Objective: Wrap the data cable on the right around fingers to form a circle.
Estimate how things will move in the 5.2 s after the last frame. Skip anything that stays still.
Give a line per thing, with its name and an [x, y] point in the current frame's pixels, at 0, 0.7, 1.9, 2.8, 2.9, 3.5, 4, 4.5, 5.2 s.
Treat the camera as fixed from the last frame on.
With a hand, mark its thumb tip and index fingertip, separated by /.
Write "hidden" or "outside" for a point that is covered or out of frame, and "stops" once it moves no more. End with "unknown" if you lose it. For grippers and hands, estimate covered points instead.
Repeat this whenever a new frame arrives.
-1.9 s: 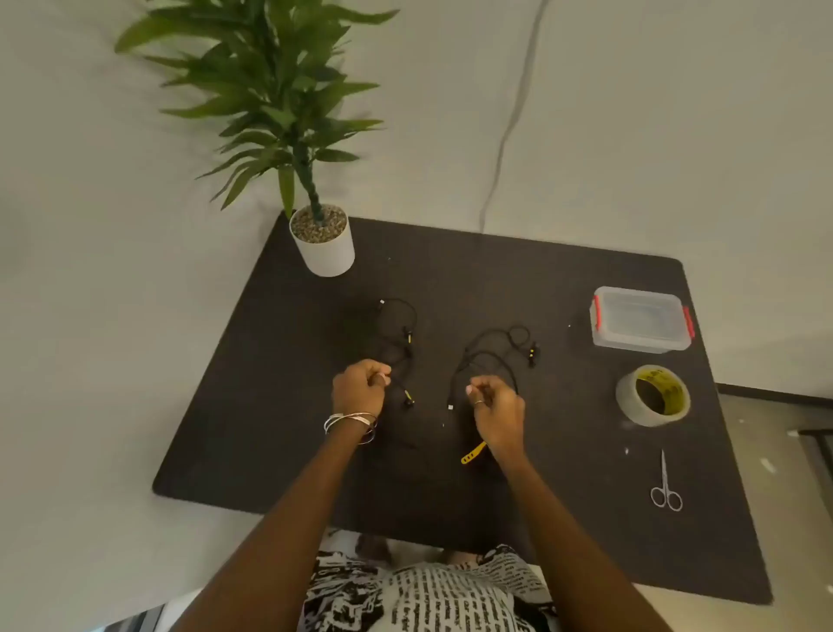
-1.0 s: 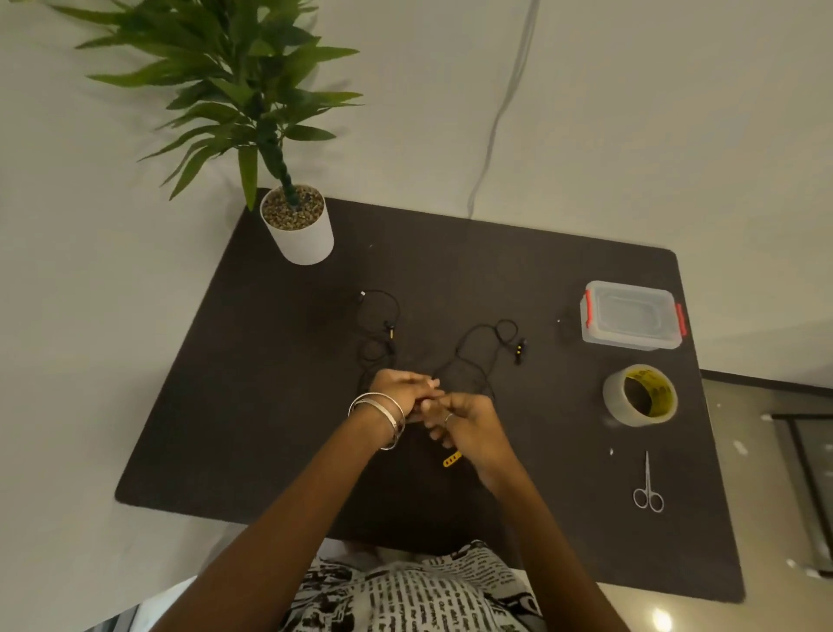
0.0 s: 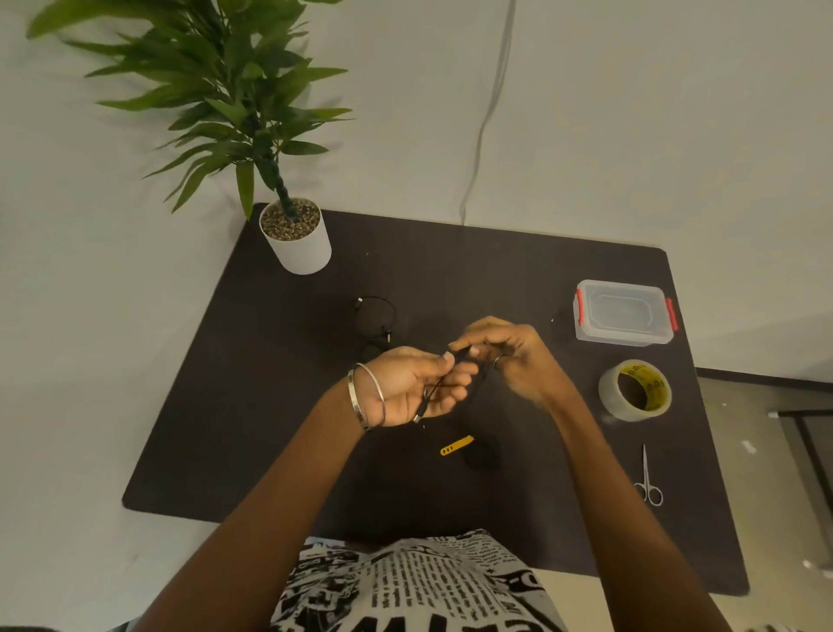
black cable with yellow strap: [469, 384] [469, 369] [507, 388] [499, 384] [497, 375] [497, 353] [468, 342] [460, 373] [452, 358]
left hand: [457, 360]/[477, 373] [440, 316]/[451, 294] [481, 383]/[512, 369] [481, 405]/[505, 383] [496, 414]/[522, 394] [453, 320]/[485, 304] [466, 316]/[500, 295] [445, 331]/[444, 296] [448, 314]/[468, 290]
right hand: [474, 349]/[455, 341] [436, 368]/[425, 373] [500, 319]/[496, 320] [506, 360]/[503, 354] [506, 356]/[502, 339] [532, 331]/[522, 332] [482, 307]/[461, 309] [474, 390]/[465, 397] [454, 390]/[439, 402]

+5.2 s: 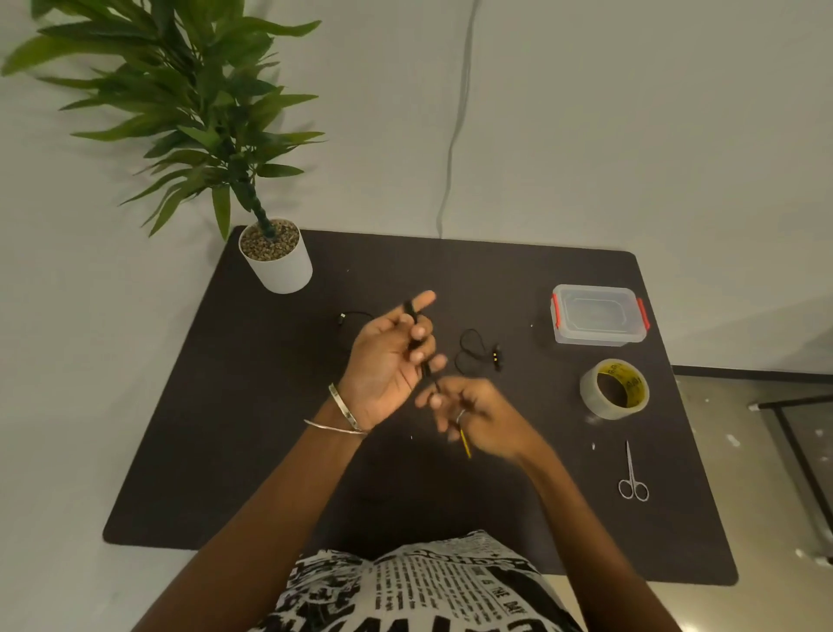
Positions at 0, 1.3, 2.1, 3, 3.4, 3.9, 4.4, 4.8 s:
black cable with yellow strap: [432, 365] [445, 347] [426, 321] [430, 316] [422, 311] [420, 325] [420, 344] [459, 381]
left hand: [425, 322]/[444, 298] [419, 305]/[453, 321] [410, 274]/[414, 294] [413, 272]/[421, 287] [396, 267]/[409, 279] [399, 267]/[426, 262] [411, 302]/[406, 274] [469, 370]/[496, 368]
right hand: [436, 397]/[422, 409] [480, 353]/[470, 363] [445, 341]/[441, 326] [454, 333]/[442, 343] [459, 318]/[438, 344] [434, 340]/[417, 361] [458, 389]/[450, 362] [476, 334]/[471, 320]

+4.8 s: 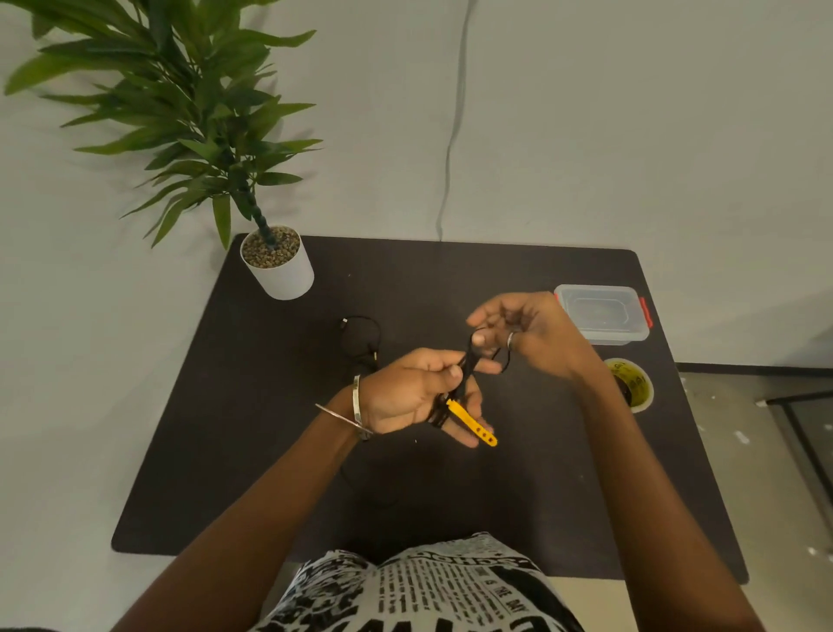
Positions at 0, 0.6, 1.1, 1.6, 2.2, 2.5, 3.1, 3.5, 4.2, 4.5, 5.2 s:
black cable with yellow strap: [461, 384] [413, 354] [395, 360] [387, 342] [449, 388] [440, 369] [432, 375] [451, 397] [459, 378] [451, 384] [459, 385]
left hand: [470, 373]/[497, 370] [403, 321]/[409, 306] [376, 331]/[390, 330] [367, 306]/[377, 305] [456, 360]/[488, 371] [430, 322]/[461, 346] [416, 339]/[429, 367] [445, 369]/[455, 350] [447, 360]/[452, 347] [446, 359]/[450, 346] [446, 357]/[457, 344]
right hand: [476, 337]/[471, 323] [437, 414]/[427, 407] [457, 419]/[454, 414] [456, 433]/[459, 442] [462, 344]/[459, 342] [452, 346]/[435, 360] [449, 363]/[439, 367] [453, 379]/[459, 391] [463, 380]/[453, 372] [465, 375]/[451, 369] [458, 375]/[456, 354]

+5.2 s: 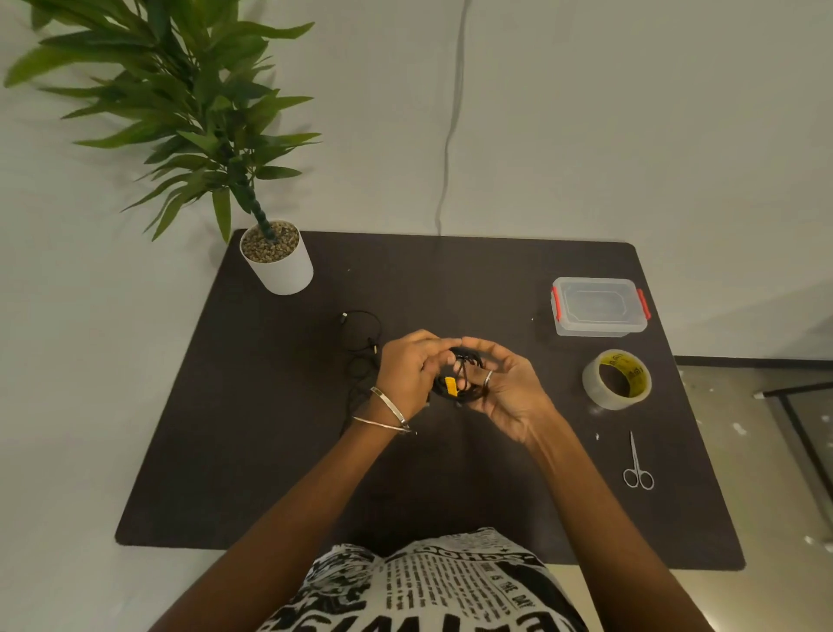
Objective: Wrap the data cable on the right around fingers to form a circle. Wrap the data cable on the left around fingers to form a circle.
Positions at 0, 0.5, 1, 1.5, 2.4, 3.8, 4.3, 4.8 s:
black cable with yellow strap: [459, 375] [456, 380] [462, 383] [460, 388] [493, 404] [502, 418] stops
thin black cable: [361, 362] [361, 362] [361, 362] [361, 362] [361, 362] [361, 362] [246, 357] [158, 332]
left hand: [446, 348]/[456, 336] [442, 358]/[448, 349] [456, 369]/[463, 359] [446, 372]/[454, 357] [476, 400]/[484, 374] [347, 400]/[355, 392] [313, 418]/[318, 412] [374, 427]/[363, 419]
right hand: [458, 365]/[456, 345] [467, 368]/[465, 348] [470, 364]/[462, 362] [488, 360]/[488, 357] [505, 395]/[511, 392] [430, 397]/[430, 394] [372, 419]/[377, 408] [396, 407]/[401, 397]

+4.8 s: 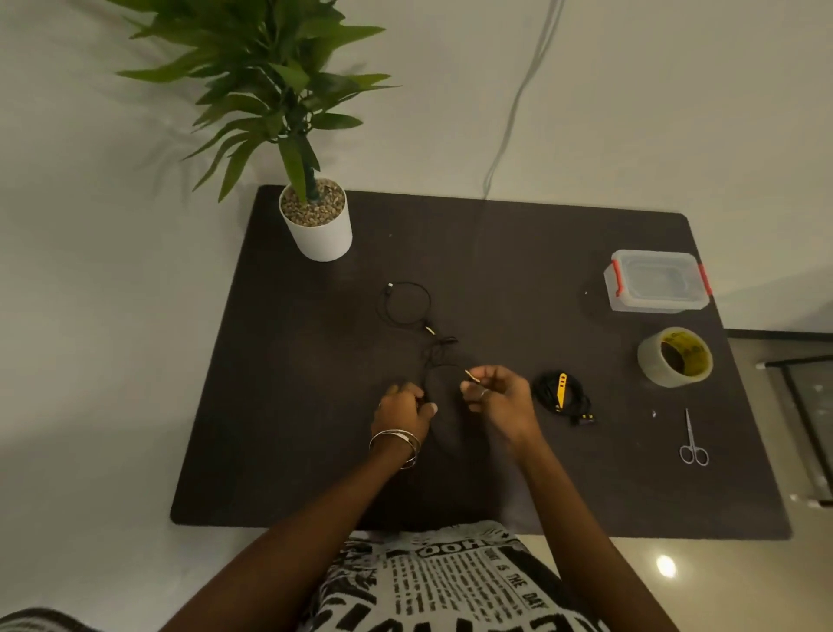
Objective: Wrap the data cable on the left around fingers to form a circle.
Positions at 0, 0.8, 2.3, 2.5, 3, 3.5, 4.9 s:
thin black cable: [432, 352] [436, 354] [474, 269] [474, 272] [540, 284] [552, 302] [517, 319]
left hand: [434, 405]/[420, 396] [428, 358]/[410, 354] [455, 232]/[448, 243] [481, 216]/[471, 236] [422, 224]/[431, 255] [446, 228]/[446, 266] [456, 268]/[462, 297]
right hand: [463, 387]/[469, 376] [464, 360]/[462, 332] [494, 268]/[511, 208] [465, 251]/[453, 223] [568, 234]/[560, 229] [545, 208]/[529, 218] [515, 252]/[504, 266]

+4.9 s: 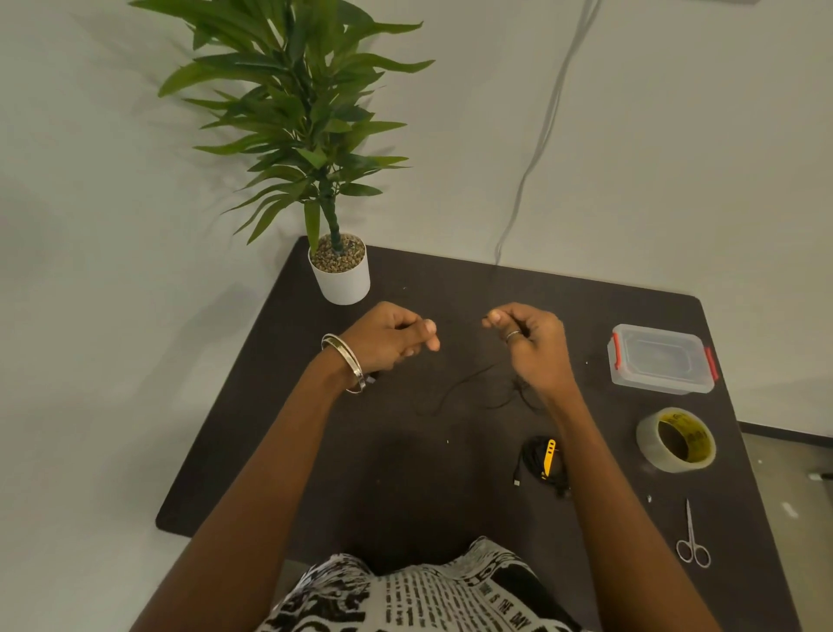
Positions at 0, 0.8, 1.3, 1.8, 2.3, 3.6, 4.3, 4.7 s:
thin black cable: [488, 371] [466, 364] [446, 364] [500, 392] [428, 374] [474, 397] [463, 394] [427, 368]
left hand: [433, 318]/[437, 345] [473, 344]/[489, 292] [423, 348]/[405, 272] [486, 440]/[525, 372] [430, 363]/[407, 295] [476, 429]/[519, 365] [474, 416]/[516, 366] [429, 363]/[426, 316]
right hand: [492, 310]/[482, 321] [479, 342]/[467, 347] [458, 384]/[446, 389] [496, 328]/[493, 324] [451, 420]/[437, 426] [481, 336]/[475, 339] [470, 346]/[466, 346] [453, 413]/[438, 408]

